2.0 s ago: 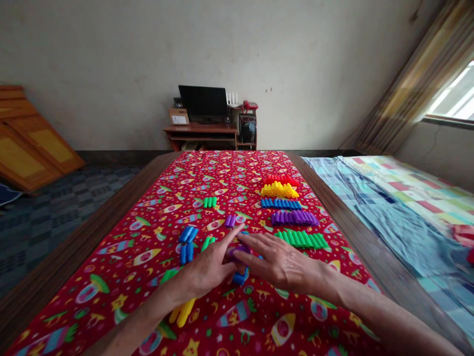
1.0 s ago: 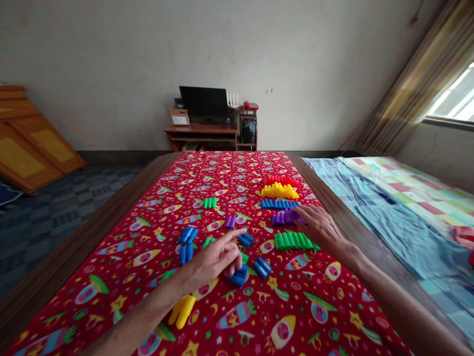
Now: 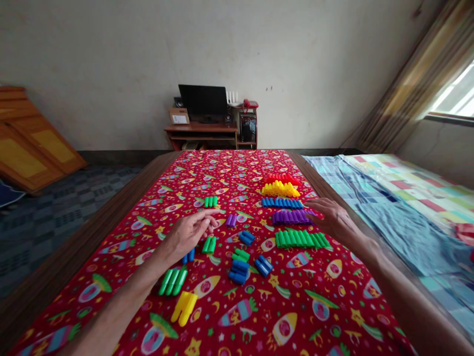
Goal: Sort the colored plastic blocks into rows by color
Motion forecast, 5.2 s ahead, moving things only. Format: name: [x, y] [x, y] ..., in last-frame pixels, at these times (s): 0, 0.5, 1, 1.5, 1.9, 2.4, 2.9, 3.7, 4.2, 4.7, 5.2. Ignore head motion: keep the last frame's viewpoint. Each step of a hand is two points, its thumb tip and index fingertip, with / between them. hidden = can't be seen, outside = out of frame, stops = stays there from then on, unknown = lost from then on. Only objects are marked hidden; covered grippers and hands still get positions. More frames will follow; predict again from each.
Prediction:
purple plastic block: [232, 220] [232, 220] [232, 220] [229, 218] [289, 205] [292, 212] stops
blue plastic block: [247, 237] [247, 237] [247, 237] [247, 237] [247, 237] [247, 237] [247, 237] [244, 239] [242, 239] [247, 227] [267, 201]
blue plastic block: [191, 234] [191, 234] [191, 234] [191, 234] [191, 234] [191, 234] [191, 234] [205, 237] [209, 240] stops
left hand: [215, 219]/[221, 214] [215, 220]/[222, 217] [211, 219]/[219, 214] [200, 218]/[205, 216] [198, 220]/[205, 217] [198, 219]/[206, 217] [198, 220]/[206, 217] [218, 234]/[225, 221] [223, 238]/[229, 229] stops
right hand: [307, 214]/[301, 207] [299, 221]/[292, 210] [287, 217]/[280, 212] [233, 223]/[231, 222] [289, 209]/[281, 201] [295, 211]/[287, 203] [326, 207]/[319, 203] [248, 243]/[238, 241] [242, 247]/[240, 241] [249, 231]/[243, 229] [271, 202]/[264, 200]

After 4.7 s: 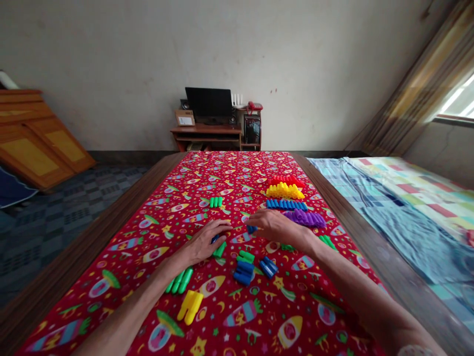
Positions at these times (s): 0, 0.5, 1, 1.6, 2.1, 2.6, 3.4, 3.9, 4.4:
blue plastic block: [252, 227] [272, 202] stops
blue plastic block: [216, 238] [214, 238] [211, 239] [208, 240] [213, 239] [219, 238] [287, 199] [283, 202] [283, 202]
green plastic block: [220, 249] [220, 249] [220, 249] hidden hidden [230, 247] [233, 243] stops
left hand: [226, 235]/[232, 229] [225, 236]/[233, 230] [218, 248]/[227, 230] [210, 244]/[217, 227] [209, 242]/[212, 234] [212, 223]/[210, 215] [207, 219]/[207, 217] stops
right hand: [254, 231]/[248, 229] [276, 203]/[269, 201] [251, 240]/[254, 243] [220, 249]/[220, 243] [221, 236]/[218, 235] [224, 240]/[214, 239] [291, 202]/[285, 198] [287, 199]/[282, 198] unknown

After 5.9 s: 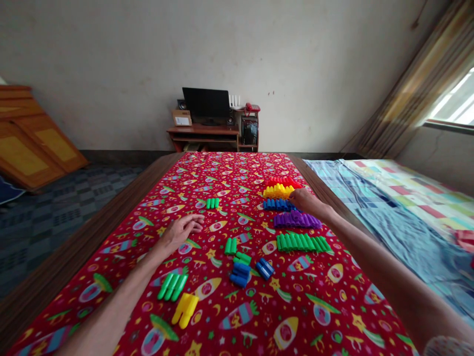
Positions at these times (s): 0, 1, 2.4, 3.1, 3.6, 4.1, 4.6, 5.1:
blue plastic block: [240, 274] [240, 274] [240, 274] [235, 230] [230, 227] [234, 227] [238, 227] [240, 228]
blue plastic block: [264, 268] [264, 268] [264, 274] [245, 235] hidden hidden hidden hidden
green plastic block: [242, 258] [242, 258] [242, 258] [239, 222] hidden hidden hidden hidden
green plastic block: [173, 287] [173, 287] [178, 286] [217, 230] stops
yellow plastic block: [185, 310] [185, 310] [187, 312] [228, 245] [231, 249] stops
left hand: [199, 221]/[203, 221] [199, 222]/[203, 220] [189, 313]/[188, 266] [224, 230]/[228, 224] [235, 227]/[238, 220] [238, 230]/[238, 209] [238, 225]/[242, 222] [243, 232]/[239, 243]
right hand: [292, 200]/[291, 204] [230, 250]/[228, 250] [263, 293]/[252, 259] [241, 236]/[237, 228] [236, 232]/[233, 226] [238, 234]/[234, 224] [239, 231]/[234, 223] [241, 234]/[238, 230]

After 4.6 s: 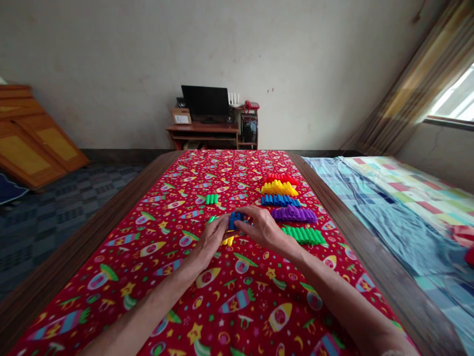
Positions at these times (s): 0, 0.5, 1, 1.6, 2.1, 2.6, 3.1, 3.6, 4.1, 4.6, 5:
blue plastic block: [236, 221] [237, 221] [285, 194] [292, 199] [292, 199] [292, 199] hidden hidden hidden hidden hidden
green plastic block: hidden hidden [240, 218] [240, 218] [240, 218] [232, 222] [257, 211] [302, 233] stops
green plastic block: [212, 221] [212, 221] [212, 221] [212, 221] [216, 224] [214, 226] [214, 228] [224, 223] [239, 229] [257, 255] [258, 259]
left hand: [235, 218]/[239, 216] [240, 225]/[236, 235] [237, 223]/[241, 227] [237, 227]/[241, 232] [215, 220]/[219, 217] [219, 229]/[221, 221] [214, 232]/[221, 221] [222, 230]/[227, 215] [239, 237]/[238, 209] [255, 249]/[255, 251] [263, 262]/[262, 259]
right hand: [236, 224]/[232, 216] [238, 226]/[235, 224] [284, 200]/[281, 192] [296, 203]/[292, 198] [255, 223]/[252, 228] [236, 226]/[233, 222] [257, 220]/[247, 208] [303, 239]/[291, 225] [279, 242]/[269, 230] [256, 264]/[253, 251] [259, 275]/[250, 253]

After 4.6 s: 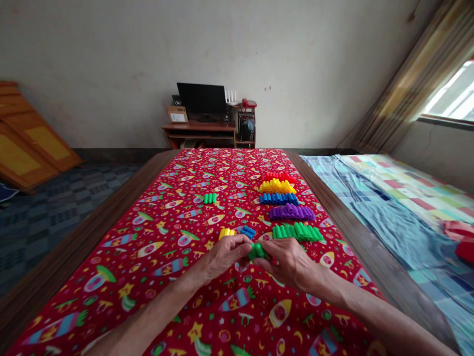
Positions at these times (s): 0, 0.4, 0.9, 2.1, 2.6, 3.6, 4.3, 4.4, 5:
green plastic block: [257, 252] [258, 256] [290, 230] stops
green plastic block: [210, 198] [210, 198] [210, 198] [251, 262] [304, 230] [315, 231] stops
left hand: [255, 246]/[254, 249] [263, 260]/[262, 257] [233, 223]/[239, 220] [259, 256]/[260, 223] [266, 253]/[272, 239] [260, 249]/[270, 250] [261, 252]/[270, 252] [260, 251]/[269, 250] [223, 242]/[233, 227]
right hand: [256, 262]/[253, 249] [260, 273]/[250, 250] [291, 236]/[283, 226] [258, 269]/[246, 248] [302, 240]/[295, 222] [318, 237]/[311, 222] [316, 239]/[308, 221] [318, 237]/[311, 219] [257, 251]/[242, 239]

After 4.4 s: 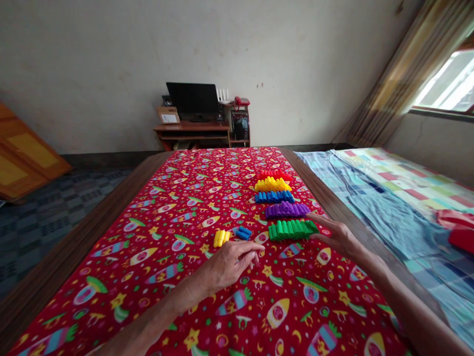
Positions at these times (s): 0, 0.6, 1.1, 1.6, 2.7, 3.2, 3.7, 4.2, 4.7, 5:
blue plastic block: [243, 233] [241, 232] [239, 235] [280, 191] [282, 194] hidden hidden hidden hidden hidden
yellow plastic block: [221, 238] [223, 237] [224, 234] [224, 230] [270, 220] [302, 202] [254, 212] [237, 224] [281, 175] [279, 178]
left hand: [254, 252]/[264, 251] [218, 244]/[228, 228] [225, 239]/[226, 230] [228, 235]/[228, 224] [249, 249]/[251, 224] [243, 243]/[253, 237] [246, 240]/[240, 215] [237, 224]/[236, 218] [239, 230]/[241, 225] [239, 233]/[244, 233]
right hand: [313, 234]/[306, 216] [252, 252]/[237, 240] [243, 240]/[236, 230] [282, 195]/[273, 183] [275, 228]/[262, 217] [303, 207]/[297, 194] [252, 216]/[254, 213] [241, 235]/[233, 219] [284, 180]/[279, 166] [282, 183]/[276, 169]

